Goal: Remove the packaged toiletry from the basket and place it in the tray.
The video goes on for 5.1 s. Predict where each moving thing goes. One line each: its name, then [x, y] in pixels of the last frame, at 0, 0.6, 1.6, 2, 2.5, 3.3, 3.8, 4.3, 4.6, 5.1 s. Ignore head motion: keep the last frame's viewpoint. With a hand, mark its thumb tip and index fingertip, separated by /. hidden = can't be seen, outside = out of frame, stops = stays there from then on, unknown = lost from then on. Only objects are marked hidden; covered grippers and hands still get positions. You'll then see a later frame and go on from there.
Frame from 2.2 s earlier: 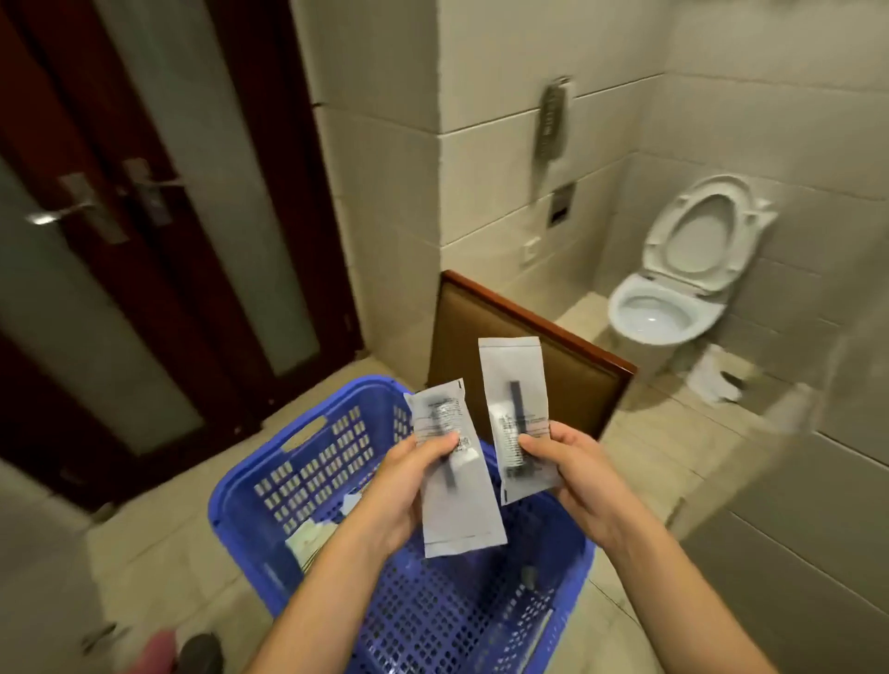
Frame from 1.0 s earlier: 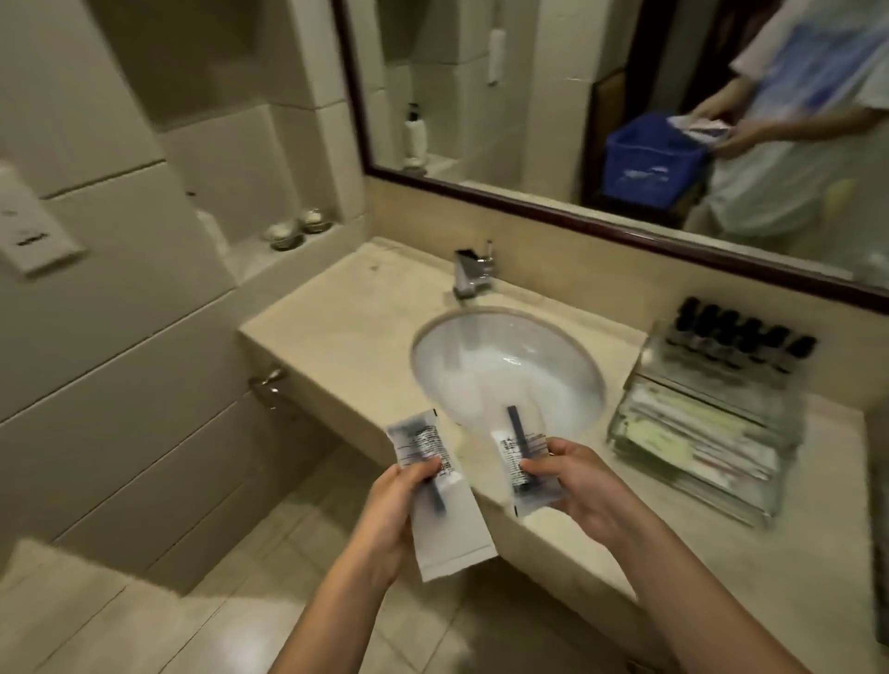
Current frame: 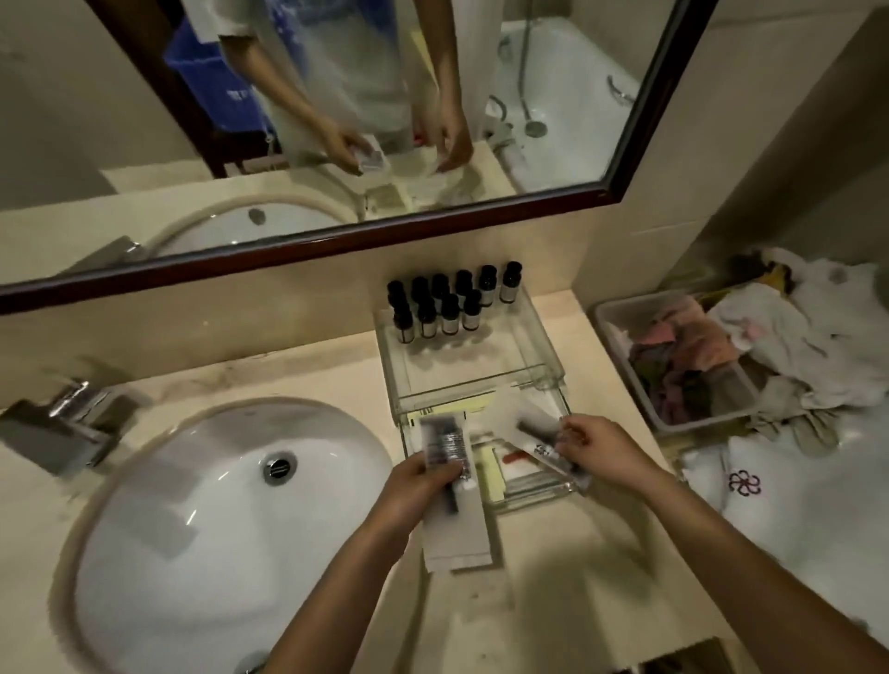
white razor packet: [535, 436] [500, 445] [537, 468] [510, 471] [512, 483] [485, 348] [477, 349] [480, 351] [485, 350] [483, 338]
white razor packet: [453, 492] [428, 479] [481, 477] [423, 505] [438, 490] [413, 428] [439, 408] [452, 404] [461, 394] [504, 392]
left hand: [458, 461]/[464, 462] [432, 448]/[440, 448] [483, 457]/[491, 451] [419, 478]/[435, 479] [433, 464]/[447, 462] [410, 406]/[421, 403] [439, 387]/[451, 380] [453, 382]/[464, 377] [460, 373]/[471, 371] [517, 373]/[527, 373]
right hand: [555, 445]/[553, 443] [538, 424]/[507, 419] [530, 438]/[512, 467] [504, 442]/[495, 457] [502, 455]/[505, 467] [499, 321]/[494, 326] [507, 348]/[502, 329] [493, 357]/[489, 328] [497, 357]/[486, 328] [524, 354]/[517, 348]

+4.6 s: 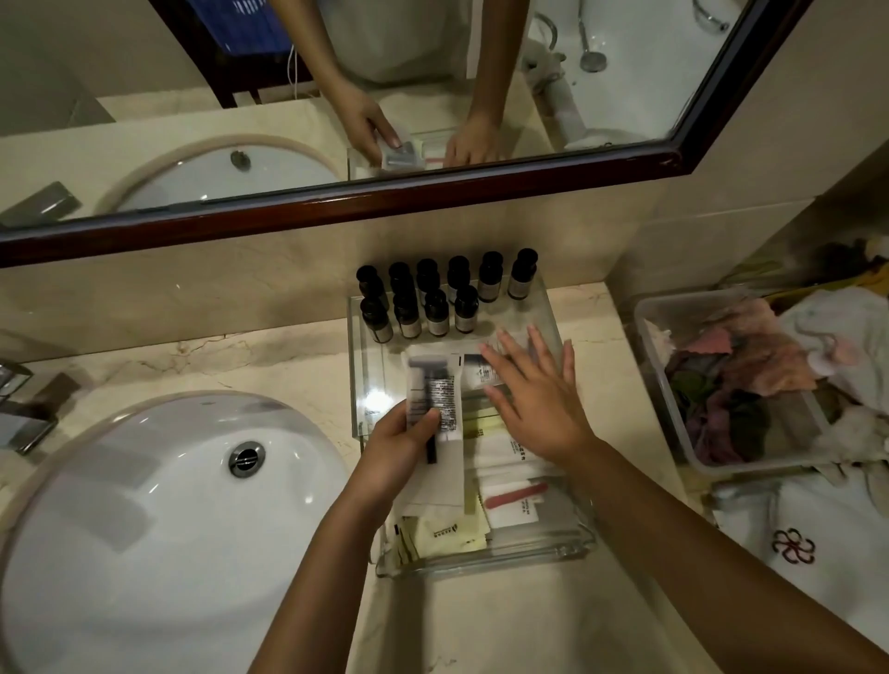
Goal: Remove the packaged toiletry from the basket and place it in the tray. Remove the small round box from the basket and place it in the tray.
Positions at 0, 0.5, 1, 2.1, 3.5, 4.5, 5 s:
white razor packet: [433, 431] [487, 439] [469, 362] stops
left hand: [434, 402]/[450, 401] [507, 418]/[521, 418] [409, 357]/[399, 354] [365, 499]/[357, 483] unknown
right hand: [488, 381]/[482, 336] [522, 387]/[515, 376] [524, 359]/[531, 358] [595, 475]/[589, 484] unknown

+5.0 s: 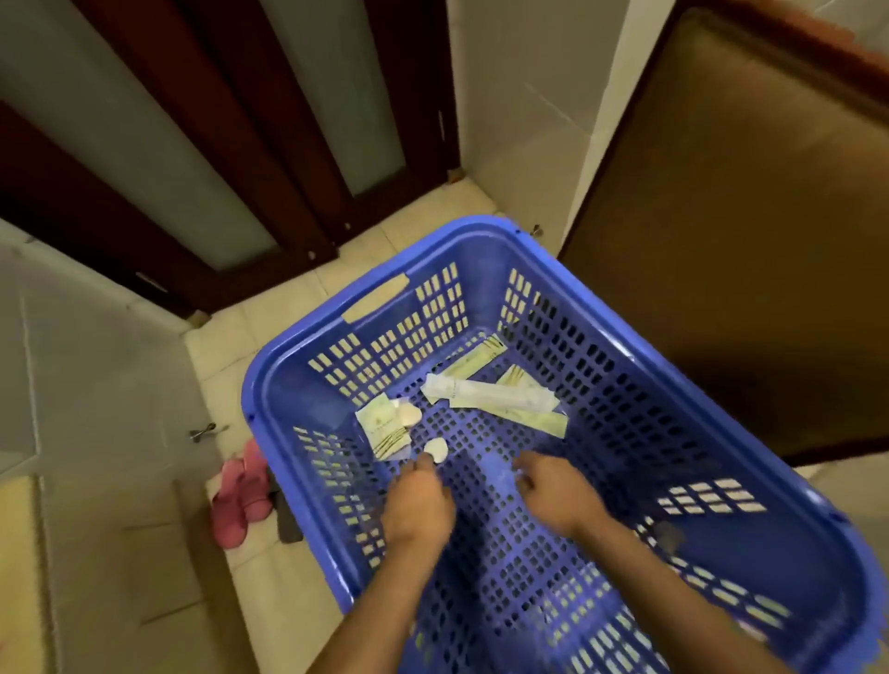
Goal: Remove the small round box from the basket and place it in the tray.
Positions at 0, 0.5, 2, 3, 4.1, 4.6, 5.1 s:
small round cream box: [436, 449] [436, 449] [677, 575] hidden hidden hidden hidden
left hand: [439, 485]/[428, 457] [426, 495]/[391, 464] [548, 472]/[610, 489] unknown
right hand: [516, 468]/[511, 450] [459, 461]/[439, 425] [689, 557]/[656, 530] unknown

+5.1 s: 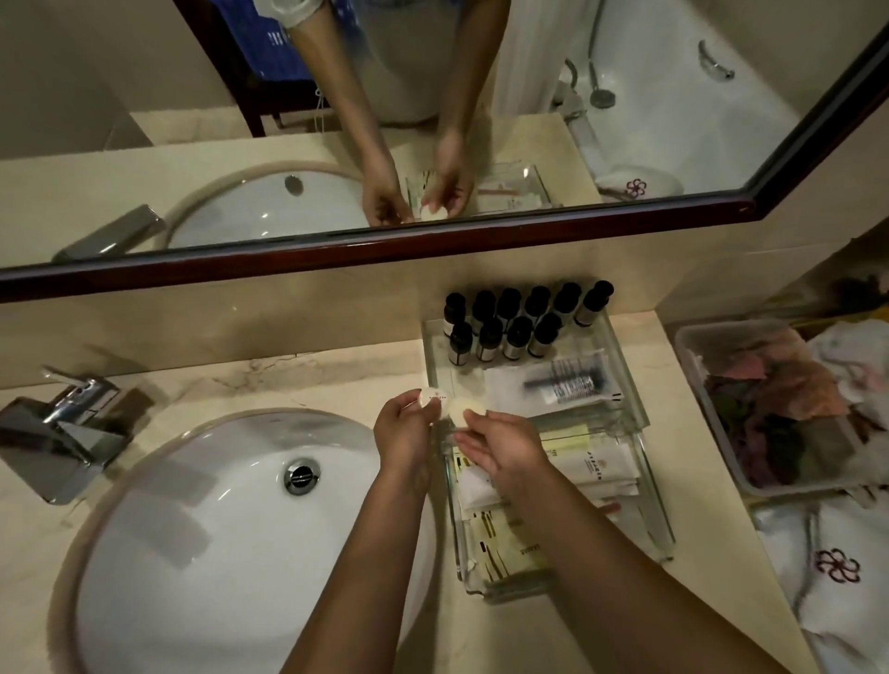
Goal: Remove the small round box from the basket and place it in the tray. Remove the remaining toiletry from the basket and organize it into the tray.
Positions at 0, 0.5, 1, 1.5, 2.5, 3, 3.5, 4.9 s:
small round white box: [433, 402] [448, 384] stops
left hand: [438, 402]/[426, 393] [446, 378]/[433, 379] [436, 387]/[442, 384] [454, 429]/[450, 409] [462, 428]/[451, 407] [467, 424]/[446, 398] [452, 454]/[431, 430] outside
right hand: [460, 419]/[465, 416] [468, 412]/[467, 416] [467, 442]/[472, 424] [468, 457]/[466, 427] [478, 422]/[479, 392] [477, 440]/[473, 405] [549, 481]/[536, 455] outside

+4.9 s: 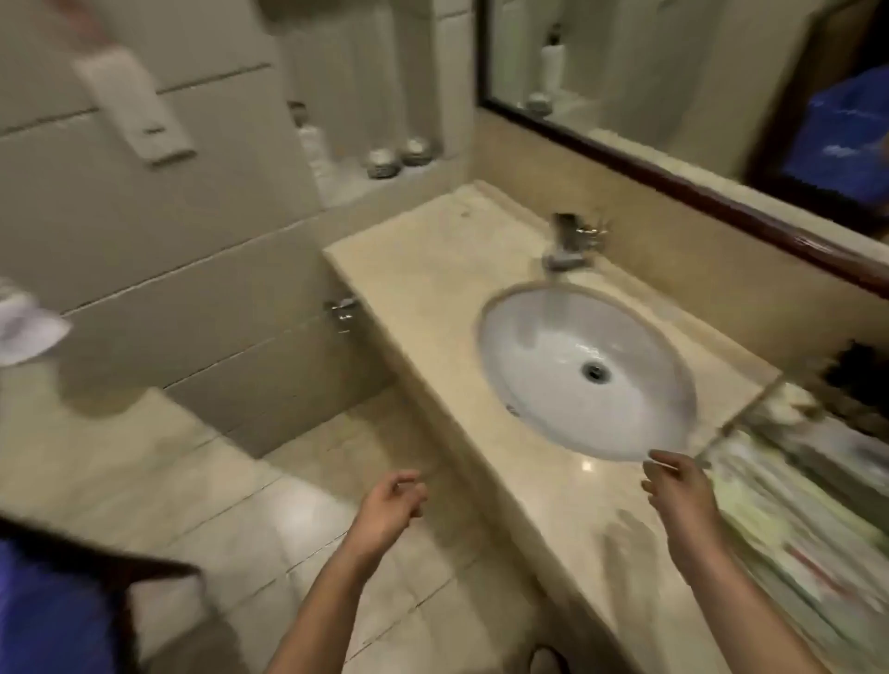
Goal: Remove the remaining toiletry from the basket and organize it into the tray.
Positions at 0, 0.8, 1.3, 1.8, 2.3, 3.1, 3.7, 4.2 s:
left hand: [424, 490]/[425, 479] outside outside outside outside outside outside outside
right hand: [643, 466]/[641, 450] outside outside outside outside outside outside outside

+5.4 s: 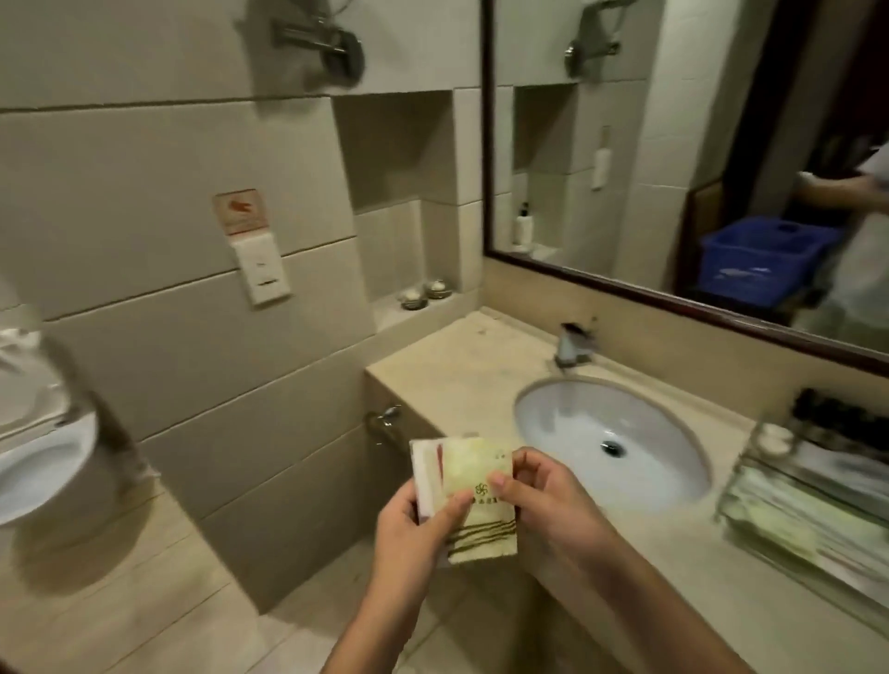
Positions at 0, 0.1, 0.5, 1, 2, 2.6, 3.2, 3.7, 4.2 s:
yellow-green striped sachet: [479, 499] [600, 473] outside outside [834, 475] [802, 459] [853, 433] stops
clear packet with red nail file: [432, 489] [532, 459] [828, 478] [832, 469] [718, 456] [730, 462] [869, 541] [872, 572] [874, 575]
left hand: [469, 500]/[466, 482] [564, 474]/[562, 460] [860, 494]/[865, 486] [851, 478]/[852, 475] [721, 458]/[728, 451] [735, 459]/[739, 458] [823, 508]/[828, 501] [825, 540]/[844, 550] [827, 550]/[847, 552]
right hand: [487, 479]/[484, 475] [591, 459]/[582, 455] outside/[887, 500] outside [841, 549]/[845, 548] [810, 529]/[824, 532] outside outside outside

